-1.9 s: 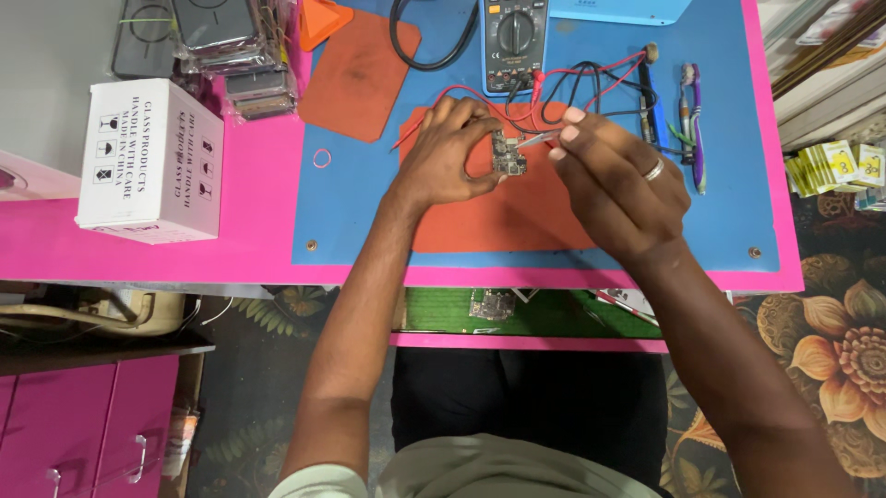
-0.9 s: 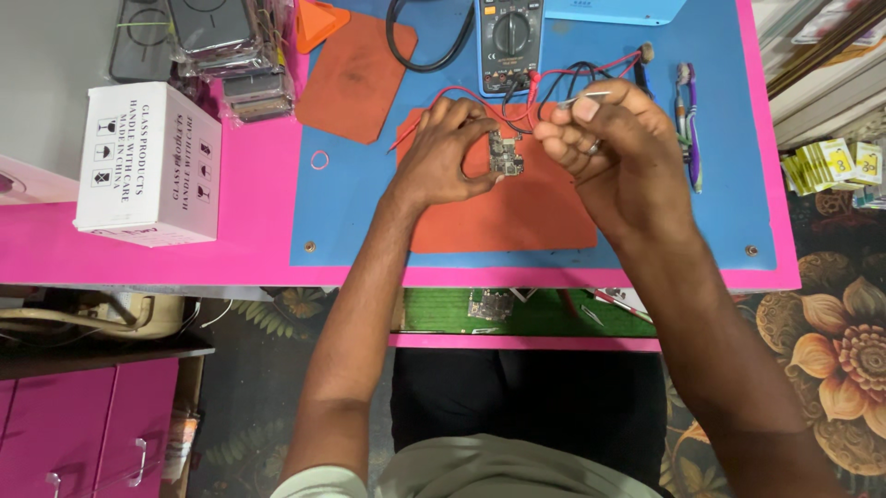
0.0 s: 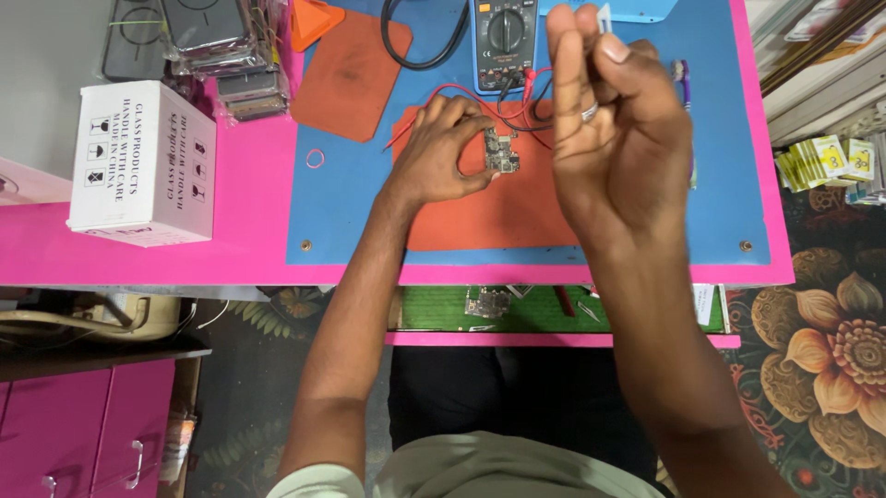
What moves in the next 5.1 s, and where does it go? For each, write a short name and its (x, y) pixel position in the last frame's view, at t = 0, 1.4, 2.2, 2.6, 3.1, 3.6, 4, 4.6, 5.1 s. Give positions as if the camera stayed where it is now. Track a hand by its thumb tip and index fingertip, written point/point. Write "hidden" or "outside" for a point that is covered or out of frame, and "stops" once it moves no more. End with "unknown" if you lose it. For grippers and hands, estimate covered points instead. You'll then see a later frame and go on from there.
right hand: (618, 40)/(617, 54) (522, 155)/(518, 142) (520, 159)/(514, 150) stops

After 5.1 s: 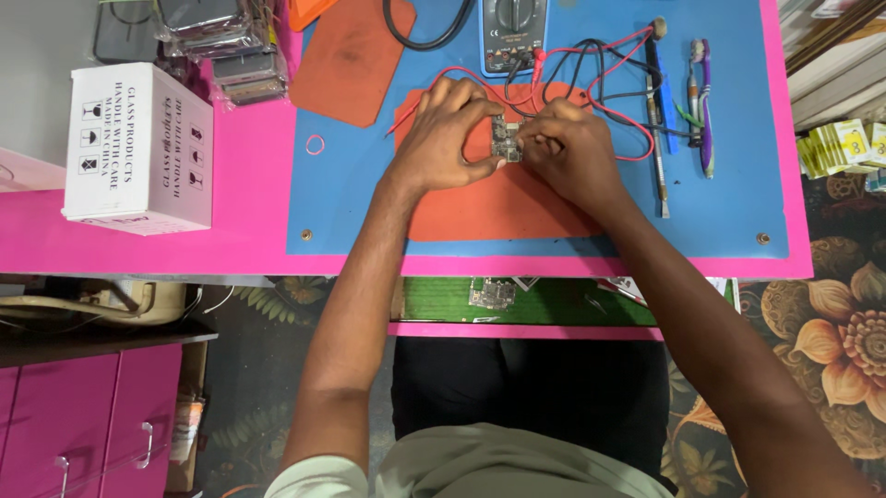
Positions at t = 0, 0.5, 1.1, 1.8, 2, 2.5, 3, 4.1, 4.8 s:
left hand: (497, 168)/(499, 116) (498, 168)/(500, 116) (498, 168)/(499, 114) (498, 167)/(500, 115) (500, 167)/(500, 116) (500, 167)/(502, 115) (499, 165)/(499, 114) (507, 169)/(487, 119) (492, 163)/(495, 134)

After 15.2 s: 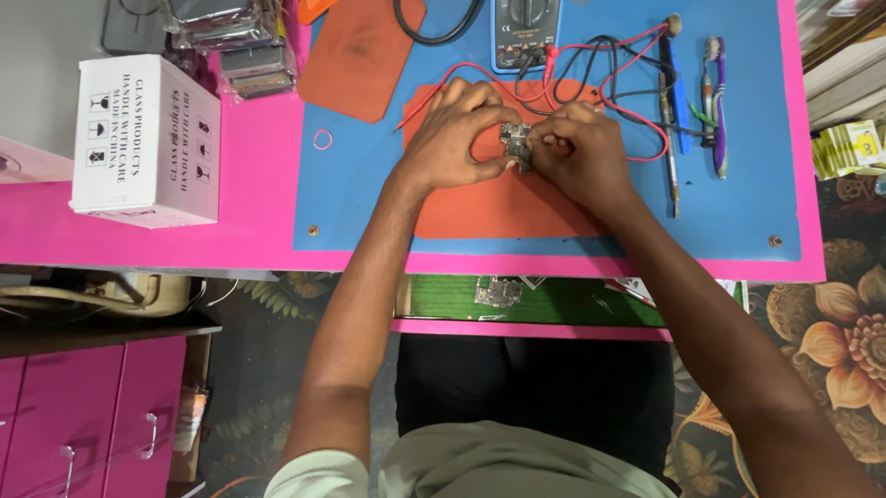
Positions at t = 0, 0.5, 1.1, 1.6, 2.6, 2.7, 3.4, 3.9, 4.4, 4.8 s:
left hand: (506, 170)/(512, 129) (505, 171)/(513, 127) (505, 170)/(511, 128) (507, 170)/(513, 126) (509, 169)/(505, 126) (515, 169)/(492, 126) (513, 166)/(498, 125) (510, 166)/(511, 131) stops

